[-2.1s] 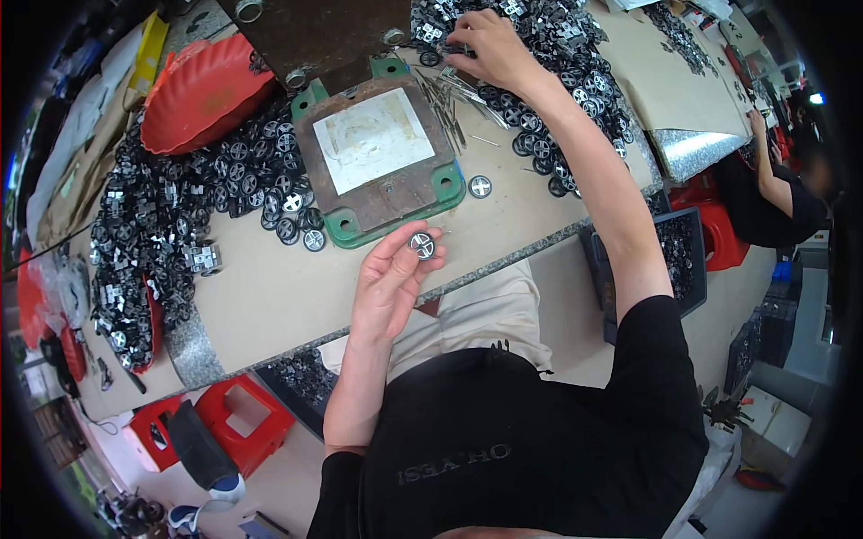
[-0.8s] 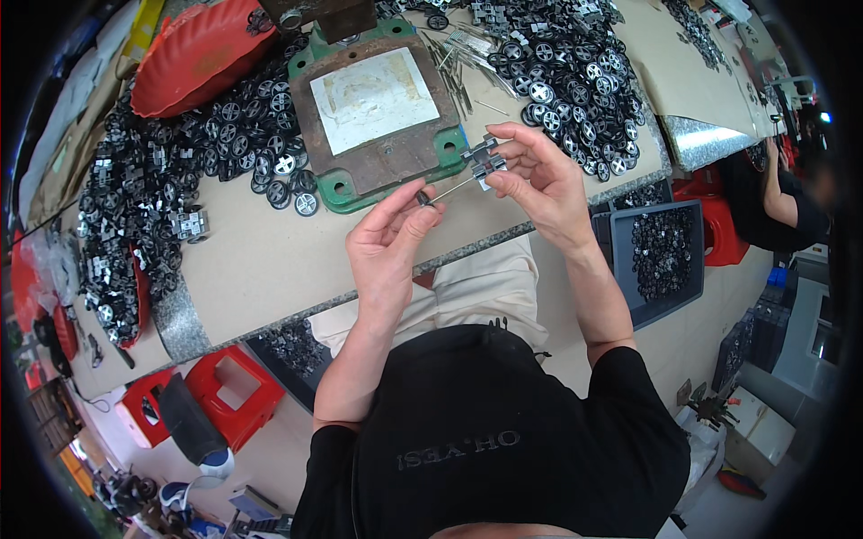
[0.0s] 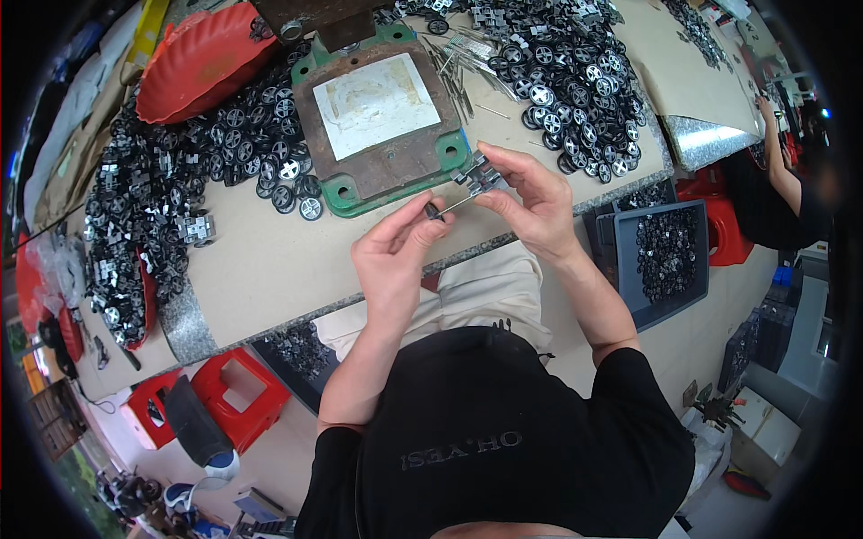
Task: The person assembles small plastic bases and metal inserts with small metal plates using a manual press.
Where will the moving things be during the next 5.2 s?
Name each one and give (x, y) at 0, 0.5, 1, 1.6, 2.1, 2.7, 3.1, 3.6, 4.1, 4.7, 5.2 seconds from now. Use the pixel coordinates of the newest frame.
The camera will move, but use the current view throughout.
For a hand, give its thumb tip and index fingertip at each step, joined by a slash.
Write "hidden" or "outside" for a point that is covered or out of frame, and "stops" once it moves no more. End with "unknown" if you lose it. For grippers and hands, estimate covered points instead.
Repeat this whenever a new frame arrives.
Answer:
black spoked wheel: (433, 212) (436, 214) (443, 205) (361, 118) (419, 195) (435, 234) (451, 243) (453, 253) (453, 251) (457, 247) (452, 235)
thin metal axle: (457, 203) (455, 204) hidden hidden hidden hidden (460, 210) (467, 213) (470, 211) (474, 209) (468, 201)
small plastic base with metal plate: (477, 175) (473, 183) (462, 197) (349, 96) (414, 169) (433, 209) (455, 216) (461, 227) (464, 226) (467, 223) (454, 204)
black spoked wheel: (488, 156) (488, 156) (488, 156) (488, 156) (467, 115) (501, 129) (483, 175) (468, 201) (470, 200) (473, 199) (468, 189)
left hand: (439, 223)/(429, 194) (437, 221)/(429, 194) (443, 220)/(436, 186) (347, 106)/(343, 86) (413, 175)/(411, 149) (429, 218)/(427, 197) (450, 222)/(452, 205) (457, 223)/(463, 224) (458, 222)/(464, 223) (460, 224)/(464, 221) (456, 212)/(458, 205)
right hand: (483, 191)/(487, 138) (473, 200)/(477, 147) (462, 214)/(448, 174) (480, 134)/(476, 104) (503, 129)/(501, 110) (506, 146)/(497, 125) (495, 179)/(477, 152) (486, 208)/(453, 191) (490, 212)/(457, 190) (488, 210)/(464, 186) (477, 193)/(466, 178)

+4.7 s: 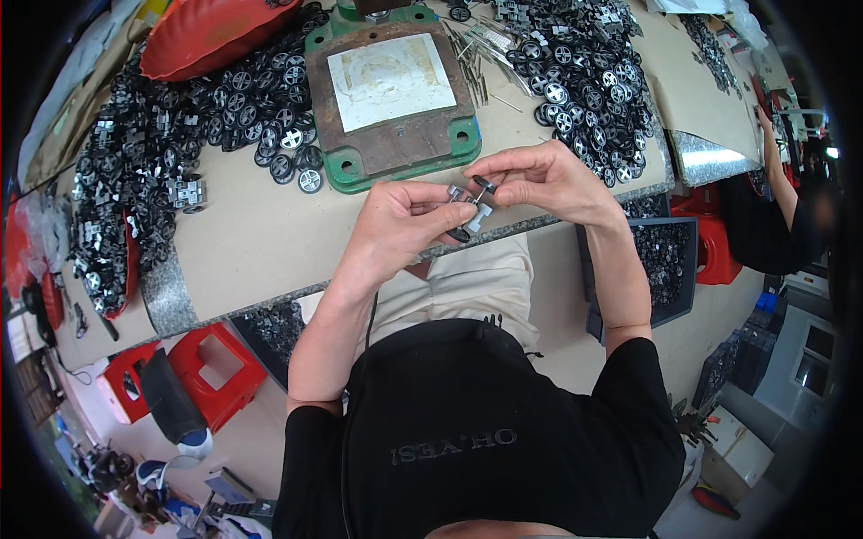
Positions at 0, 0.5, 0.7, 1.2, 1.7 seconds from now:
black spoked wheel: (458, 233) (454, 220) stops
thin metal axle: (479, 197) (474, 188) (472, 187) (470, 184) (469, 178)
small plastic base with metal plate: (471, 210) (459, 189) (460, 186) (458, 182) (456, 178)
black spoked wheel: (484, 185) (479, 174) (479, 172) (475, 171) (473, 164)
left hand: (464, 210)/(467, 208) (461, 197)/(462, 191) (462, 198)/(463, 188) (462, 195)/(460, 187) (462, 193)/(462, 178)
right hand: (495, 199)/(472, 172) (485, 180)/(474, 164) (484, 185)/(471, 163) (488, 185)/(472, 162) (480, 180)/(466, 157)

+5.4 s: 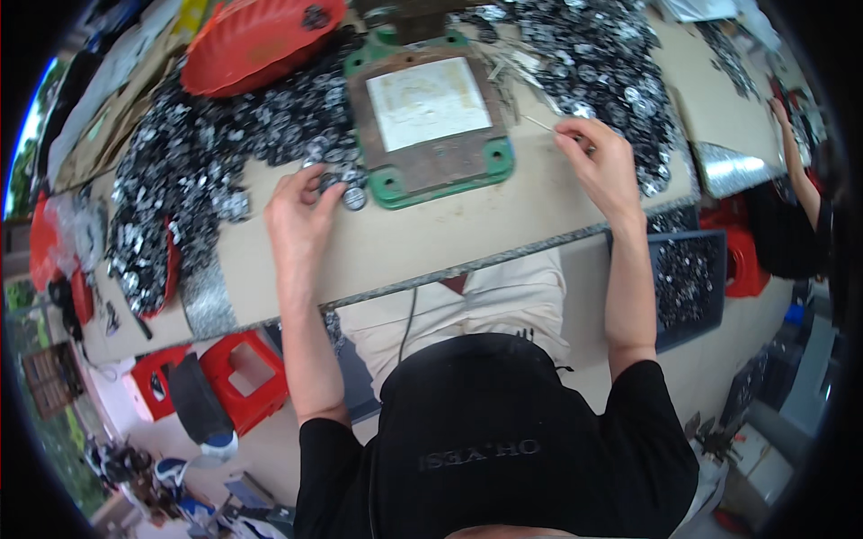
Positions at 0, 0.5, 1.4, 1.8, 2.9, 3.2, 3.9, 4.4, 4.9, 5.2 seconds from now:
black spoked wheel: (328, 183) (391, 215) (467, 218) (470, 218) (465, 220) (463, 217) (459, 219) (466, 217) stops
thin metal axle: (539, 124) (523, 148) (485, 203) (483, 213) (485, 207) (484, 202) (485, 204) (495, 208) stops
small plastic base with metal plate: hidden hidden hidden hidden (497, 9) (515, 19) (542, 179) (535, 192) (530, 201) (529, 201)
left hand: (339, 187)/(322, 168) (379, 221)/(387, 181) (450, 218)/(468, 192) (470, 229)/(467, 193) (456, 220)/(468, 197) (453, 219)/(464, 194) (456, 224)/(460, 196) (468, 227)/(465, 196) (476, 234)/(470, 201) (475, 234)/(470, 202)
right hand: (564, 138)/(562, 130) (557, 116)/(554, 109) (487, 211)/(489, 191) (497, 216)/(505, 203) (502, 17)/outside (515, 23)/(510, 10) (552, 183)/(548, 162) (548, 184)/(533, 171) (541, 189)/(525, 176) (538, 194)/(523, 172)

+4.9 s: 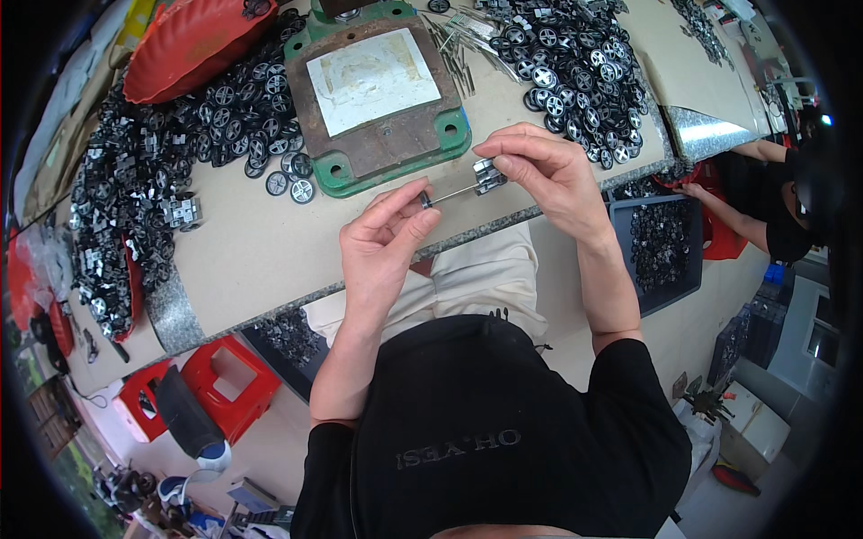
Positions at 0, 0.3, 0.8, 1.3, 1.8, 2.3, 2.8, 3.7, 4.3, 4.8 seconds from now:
black spoked wheel: (425, 199) (422, 200) (427, 204) (433, 201) (420, 198) (430, 193) (434, 199) (430, 197) (424, 188) (383, 110)
small plastic base with metal plate: (488, 175) (488, 175) (487, 172) (464, 180) (444, 189) (454, 189) (459, 198) (454, 193) (448, 182) (399, 97)
black spoked wheel: hidden hidden hidden hidden (554, 106) (491, 145) (496, 179) (490, 179) (480, 169) (413, 93)
left hand: (433, 216)/(423, 181) (432, 216)/(424, 182) (431, 215)/(421, 182) (436, 212)/(424, 179) (420, 206)/(424, 169) (427, 197)/(438, 166) (429, 204)/(442, 177) (429, 201)/(434, 171) (438, 200)/(430, 164) (400, 130)/(385, 104)
right hand: (500, 162)/(481, 149) (497, 167)/(478, 145) (489, 187)/(471, 142) (464, 199)/(451, 142) (549, 118)/(552, 90) (497, 147)/(504, 141) (495, 192)/(495, 177) (491, 205)/(477, 160) (475, 192)/(467, 180) (458, 142)/(448, 108)

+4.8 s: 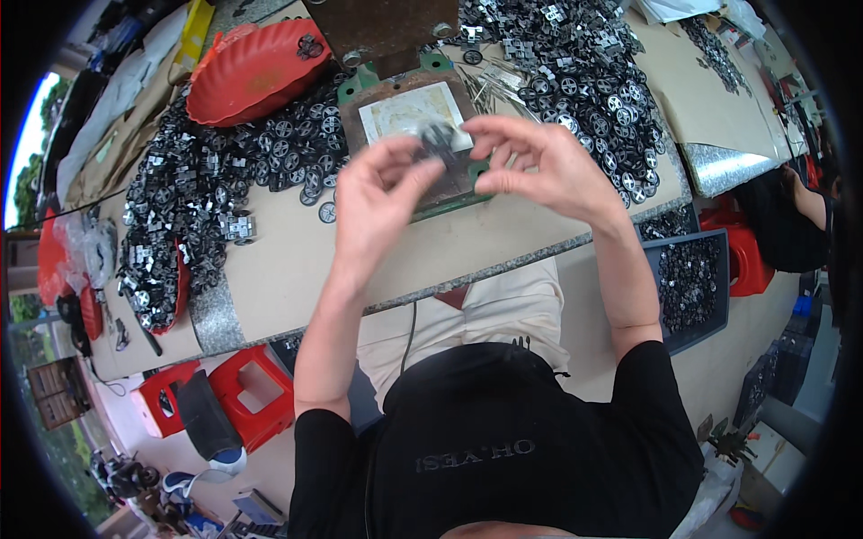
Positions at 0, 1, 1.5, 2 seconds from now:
black spoked wheel: (423, 154) (405, 127) (412, 115) (409, 123)
small plastic base with metal plate: (437, 143) (394, 118) (398, 107) (397, 115)
black spoked wheel: (449, 140) (402, 108) (407, 92) (407, 103)
left hand: (438, 172)/(425, 149) (401, 130)/(386, 124) (408, 117)/(393, 110) (408, 125)/(392, 117)
right hand: (486, 184)/(478, 154) outside unknown

